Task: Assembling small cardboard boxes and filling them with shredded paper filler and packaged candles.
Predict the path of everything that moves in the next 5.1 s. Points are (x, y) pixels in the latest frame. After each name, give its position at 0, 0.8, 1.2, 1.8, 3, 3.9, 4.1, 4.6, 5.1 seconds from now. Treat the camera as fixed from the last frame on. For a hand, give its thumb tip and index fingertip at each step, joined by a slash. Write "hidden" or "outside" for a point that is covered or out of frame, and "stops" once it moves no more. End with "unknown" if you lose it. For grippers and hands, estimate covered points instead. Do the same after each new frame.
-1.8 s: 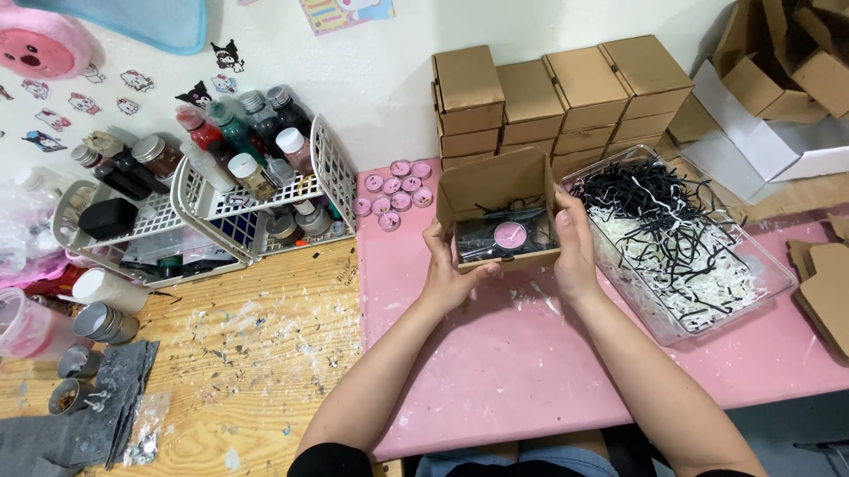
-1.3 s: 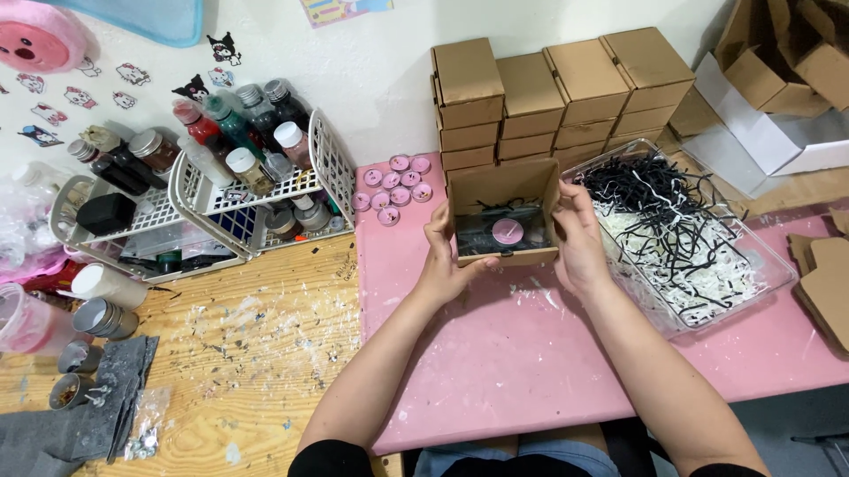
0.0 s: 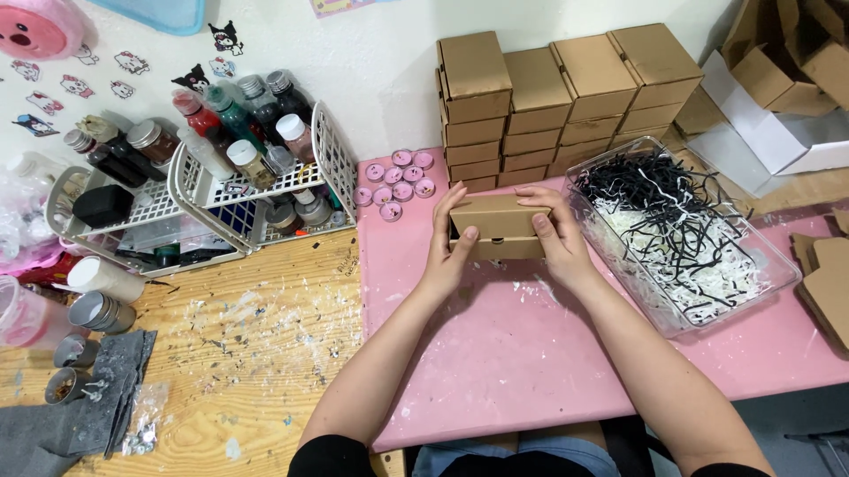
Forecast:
small cardboard box packed with a candle: (499, 225) (482, 221) (488, 209) (551, 60) (537, 50) stops
flat die-cut cardboard box blank: (828, 284) (828, 284) (828, 284) (828, 284) (828, 284) (828, 284) outside outside outside
left hand: (475, 230)/(462, 190) (446, 224)/(443, 207) (471, 221)/(460, 190) (497, 147)/(458, 105) (668, 286)/(676, 256) (842, 319)/(826, 269) (837, 310)/(817, 259) (839, 288)/(842, 264) outside/(847, 266)
right hand: (534, 216)/(523, 203) (508, 262)/(497, 237) (516, 253)/(512, 227) (529, 96)/(552, 76) (800, 291)/(844, 268) (826, 307)/outside (813, 330)/outside (826, 326)/(847, 296) (845, 315)/outside

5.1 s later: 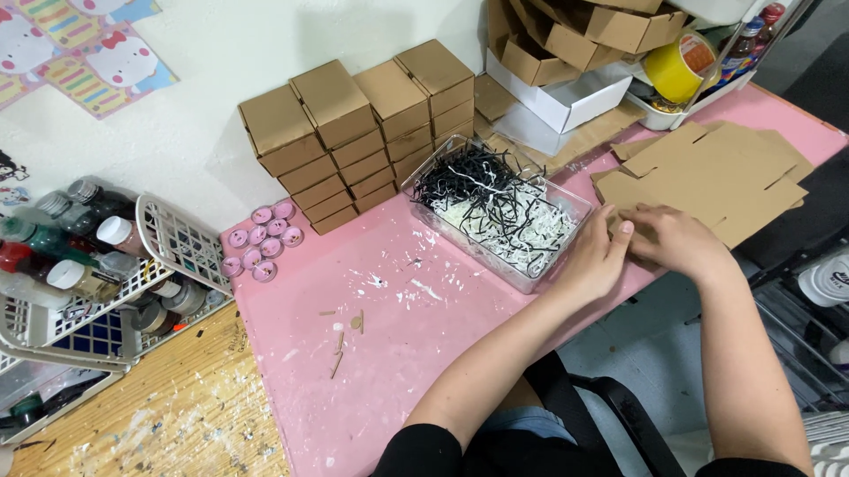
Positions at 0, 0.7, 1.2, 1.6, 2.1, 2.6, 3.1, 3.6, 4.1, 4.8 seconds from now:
flat die-cut cardboard box blank: (700, 182) (714, 181) (625, 148) (433, 199) (286, 273) (280, 267) (285, 268) (222, 282) (248, 276) (281, 243)
left hand: (623, 224)/(606, 204) (608, 218)/(620, 209) (539, 204)/(563, 203) (364, 252)/(379, 249) (204, 266)/(261, 230) (252, 254)/(274, 248) (281, 265)/(281, 254) (278, 311)/(285, 298) (313, 327)/(305, 316) (334, 326)/(320, 284)
right hand: (626, 240)/(625, 217) (627, 226)/(617, 200) (637, 243)/(642, 231) (532, 197)/(536, 169) (382, 288)/(377, 283) (387, 289)/(384, 286) (387, 286)/(384, 285) (413, 250)/(419, 262) (411, 252)/(419, 258) (407, 260)/(407, 260)

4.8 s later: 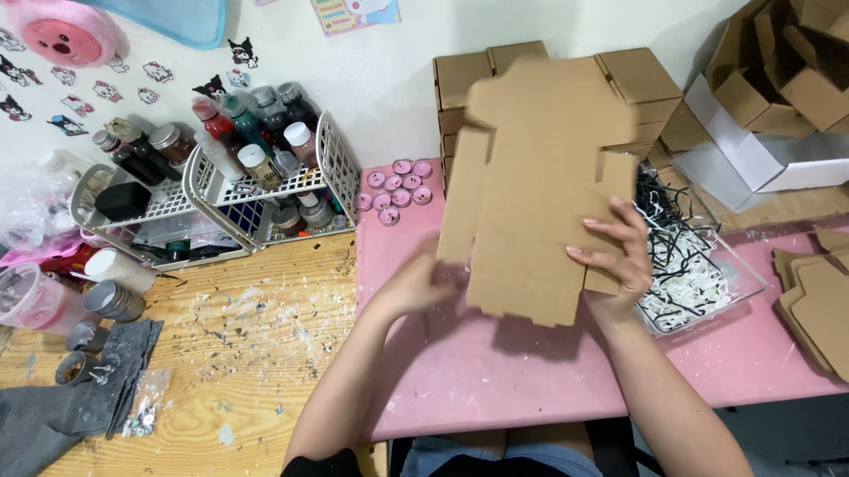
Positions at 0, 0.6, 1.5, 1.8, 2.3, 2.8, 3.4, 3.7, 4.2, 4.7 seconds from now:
flat die-cut cardboard box blank: (541, 192) (561, 166) (532, 177) (521, 186) (517, 190) (580, 202) (611, 218) (576, 190) (514, 167) (562, 175)
left hand: (458, 283)/(461, 240) (503, 269)/(504, 253) (473, 254)/(462, 243) (467, 258)/(464, 247) (469, 261)/(478, 252) (492, 264)/(485, 246) (498, 268)/(491, 247) (480, 258)/(470, 236) (450, 255)/(437, 245) (476, 274)/(468, 267)
right hand: (565, 253)/(571, 254) (544, 271)/(550, 256) (524, 291)/(521, 287) (524, 294)/(514, 298) (529, 277)/(537, 247) (539, 276)/(544, 247) (548, 258)/(541, 236) (556, 248)/(541, 231) (551, 248)/(559, 217) (540, 251)/(555, 219)

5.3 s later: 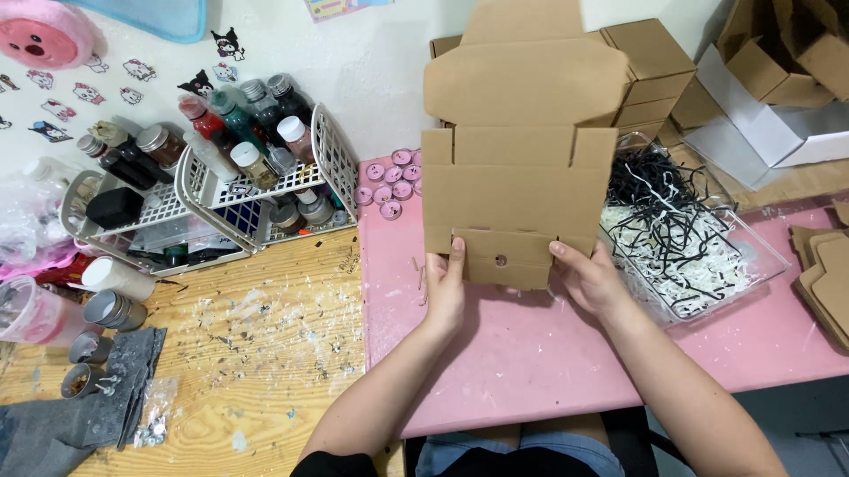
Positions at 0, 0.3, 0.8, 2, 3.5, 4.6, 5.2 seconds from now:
flat die-cut cardboard box blank: (517, 156) (514, 157) (522, 165) (458, 142) (522, 167) (485, 243) (494, 248)
left hand: (458, 242)/(454, 228) (460, 244)/(462, 228) (466, 246)/(471, 232) (406, 236)/(399, 212) (423, 238)/(439, 212) (419, 273)/(413, 242) (410, 286)/(416, 248)
right hand: (557, 246)/(549, 227) (568, 255)/(555, 235) (556, 265)/(548, 241) (444, 295)/(445, 287) (570, 191)/(576, 165) (569, 210)/(550, 187) (558, 320)/(572, 239)

